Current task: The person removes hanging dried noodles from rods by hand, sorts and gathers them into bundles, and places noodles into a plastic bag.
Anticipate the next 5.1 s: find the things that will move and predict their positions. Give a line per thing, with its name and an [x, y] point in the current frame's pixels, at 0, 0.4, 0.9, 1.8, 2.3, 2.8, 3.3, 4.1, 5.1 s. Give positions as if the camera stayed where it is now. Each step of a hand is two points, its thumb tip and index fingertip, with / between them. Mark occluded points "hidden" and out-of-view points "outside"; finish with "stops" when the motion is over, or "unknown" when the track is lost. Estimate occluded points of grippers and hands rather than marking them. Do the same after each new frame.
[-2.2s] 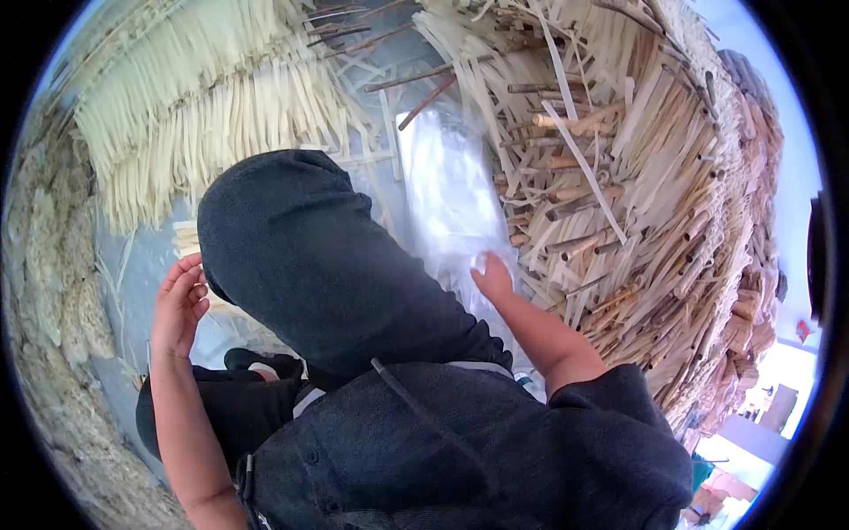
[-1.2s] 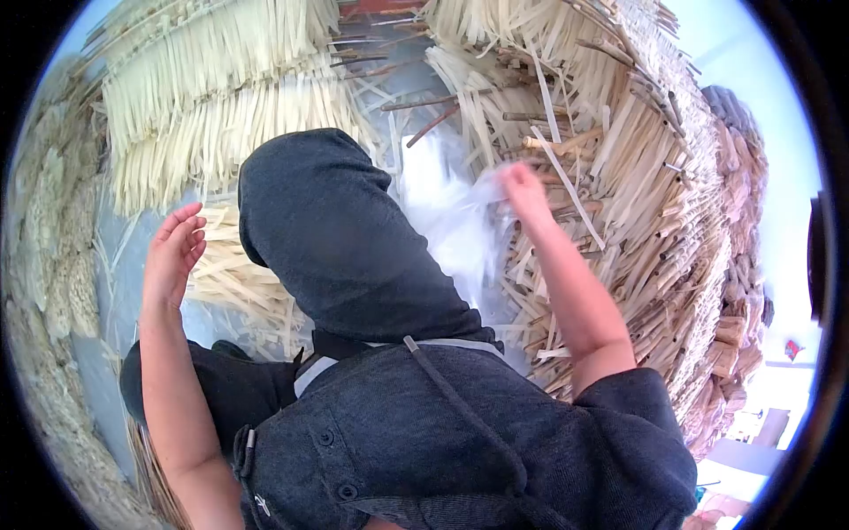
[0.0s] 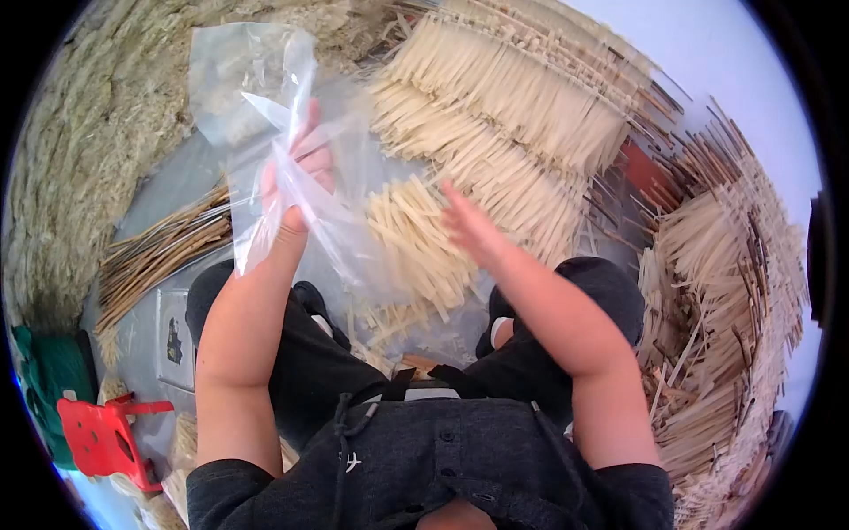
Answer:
clear plastic zip bag: [292, 159] [304, 181] [406, 174] [451, 207] [448, 165] [455, 168] [440, 164] [443, 175] [393, 206]
left hand: [293, 136]/[318, 101] [277, 113]/[283, 101] [392, 228]/[418, 247] [391, 218]/[389, 230] [419, 225]/[405, 232] [420, 217]/[402, 241] [413, 203]/[419, 208] [417, 227]/[422, 235] [340, 167]/[339, 164]
right hand: [447, 183]/[448, 194] [384, 239]/[374, 244] [452, 171]/[457, 173] [517, 126]/[524, 125] [418, 190]/[427, 206] [445, 160]/[439, 178] [435, 165]/[428, 184] [464, 157]/[461, 157] [453, 155]/[454, 136]

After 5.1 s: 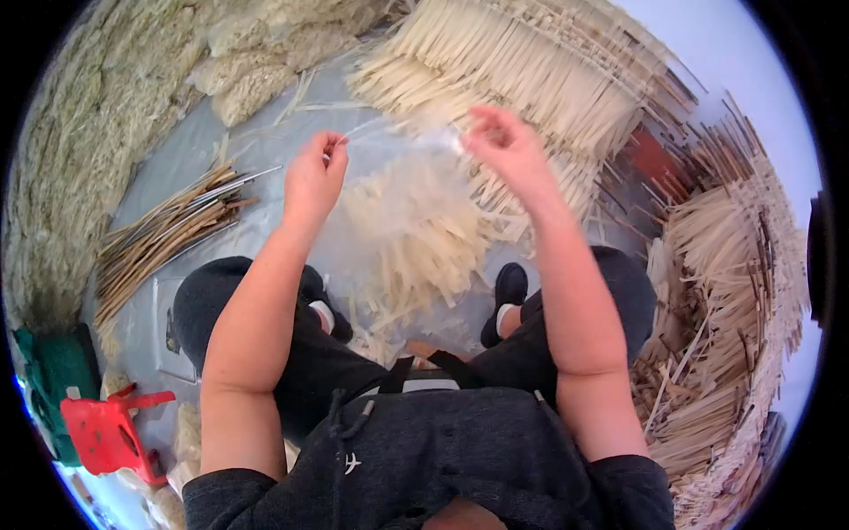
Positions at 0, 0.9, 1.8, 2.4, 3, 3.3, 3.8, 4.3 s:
clear plastic zip bag: [402, 192] [388, 177] [441, 202] [433, 237] [336, 314] [325, 412] [367, 266] [419, 223]
left hand: [341, 148]/[341, 145] [362, 160]/[361, 153] [462, 240]/[465, 223] [415, 202]/[429, 189] [117, 415]/[108, 392] [102, 446]/[105, 428] [309, 203]/[318, 175] [377, 283]/[392, 255]
right hand: [471, 137]/[472, 116] [693, 358]/[697, 371] [402, 205]/[387, 171] [426, 273]/[411, 255] [753, 368]/[755, 296] [724, 409]/[734, 367] [664, 385]/[662, 354] [403, 220]/[421, 153]

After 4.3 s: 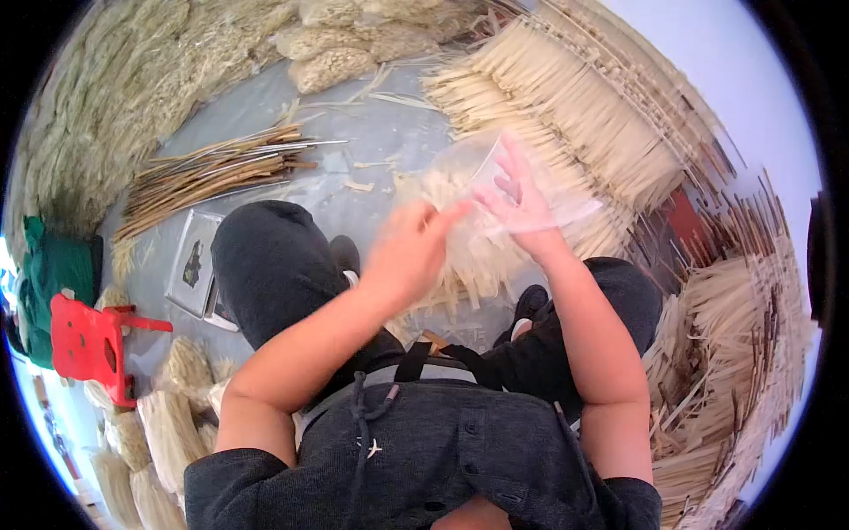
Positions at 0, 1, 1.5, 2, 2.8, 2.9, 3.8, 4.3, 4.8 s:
clear plastic zip bag: [491, 199] [276, 150] [369, 207] [348, 195] [337, 187] [336, 184] [348, 187] [358, 196] [342, 198]
bunch of bamboo and metal rods: [212, 170] [212, 170] [212, 170] [240, 135] [234, 153] [234, 155] stops
left hand: [443, 239]/[464, 217] [343, 172]/[355, 173] [345, 144]/[352, 141] [309, 150]/[313, 144] [302, 160]/[311, 152] [299, 163]/[308, 154] [408, 157]/[423, 151] [320, 204]/[316, 187] [305, 226]/[294, 211]
right hand: [479, 193]/[501, 147] [375, 148]/[369, 144] [463, 195]/[459, 193] [421, 198]/[416, 197] [395, 189]/[390, 189] [394, 178]/[389, 180] [378, 240]/[376, 239] [414, 176]/[407, 181] [359, 206]/[362, 204]

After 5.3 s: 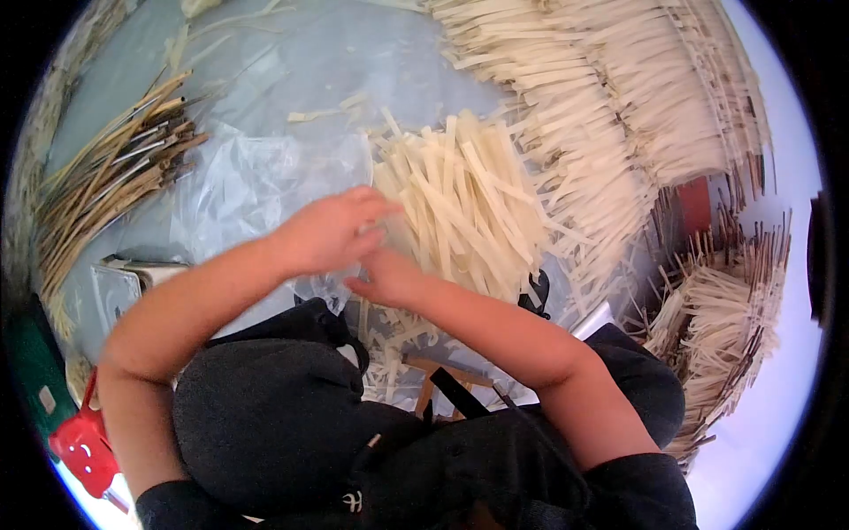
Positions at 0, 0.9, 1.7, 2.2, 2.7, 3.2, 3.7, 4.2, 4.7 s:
bundle of dried flat noodles: [444, 212] [435, 216] [431, 236] [417, 234] [411, 243] stops
left hand: [377, 233]/[394, 205] [421, 236]/[416, 226] [414, 213]/[394, 205] [433, 211]/[420, 214] [414, 217]/[372, 211] [413, 214]/[363, 204] [417, 210]/[366, 205] [419, 207]/[355, 209] [420, 208]/[358, 210]
right hand: [352, 274]/[345, 249] [466, 208]/[477, 185] [486, 200]/[487, 182] [434, 236]/[428, 222] [447, 228]/[445, 219] [459, 215]/[465, 203] [447, 231]/[451, 205] [433, 227]/[427, 203] [469, 205]/[466, 184]

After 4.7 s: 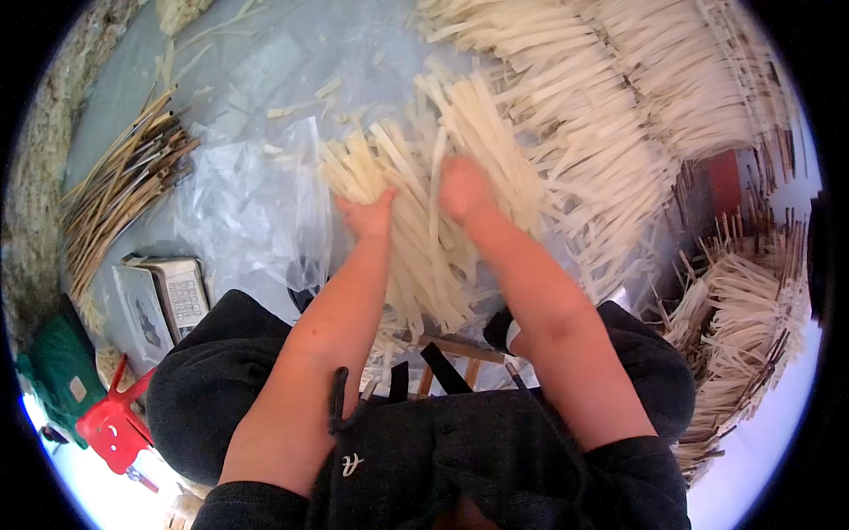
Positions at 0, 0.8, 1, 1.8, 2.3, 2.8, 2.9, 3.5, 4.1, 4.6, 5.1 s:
bundle of dried flat noodles: [402, 225] [395, 227] [397, 227] [416, 231] [401, 239] [397, 240] [396, 240] [387, 235] [387, 240] [402, 206] [408, 210]
left hand: [397, 192]/[339, 197] [392, 194]/[331, 190] [390, 195]/[329, 195] [412, 204]/[352, 192] [388, 203]/[329, 196] [385, 201]/[323, 197] [387, 200]/[323, 196] [372, 196]/[336, 189] [367, 189]/[364, 188] [351, 159]/[321, 152] [343, 156]/[347, 154]
right hand: [450, 185]/[448, 163] [469, 169]/[468, 146] [421, 171]/[417, 153] [359, 149]/[369, 136] [435, 215]/[430, 189] [447, 210]/[448, 183] [448, 207]/[451, 179] [377, 228]/[401, 192] [370, 267]/[382, 199] [411, 249]/[429, 188] [409, 253]/[428, 190]

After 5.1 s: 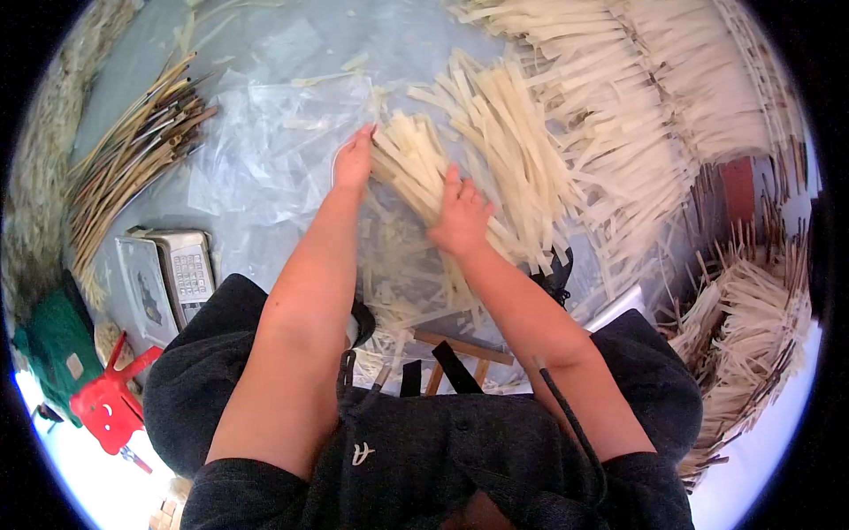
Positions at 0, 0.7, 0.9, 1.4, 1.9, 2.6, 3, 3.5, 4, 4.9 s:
clear plastic zip bag: [279, 152] [276, 113] [272, 128] [271, 149] [258, 174] [216, 182] [220, 172] [275, 132] [256, 121] [253, 126]
bundle of dried flat noodles: [435, 188] [437, 188] [440, 185] [439, 189] [473, 191] [405, 207] [406, 190] [371, 201] [355, 206] [336, 214]
left hand: [371, 127]/[373, 128] [290, 169]/[292, 147] [293, 182]/[303, 161] [303, 226]/[326, 198] [312, 229]/[304, 177] [309, 202]/[294, 148] [312, 237]/[345, 194] [294, 218]/[291, 181] [300, 215]/[300, 181] [266, 187]/[272, 180]
right hand: [433, 233]/[456, 168] [441, 228]/[466, 169] [447, 226]/[469, 167] [444, 216]/[461, 170] [469, 208]/[491, 159] [415, 231]/[413, 182] [407, 209]/[412, 161] [356, 195]/[346, 183] [335, 210]/[334, 178] [330, 204]/[305, 197]

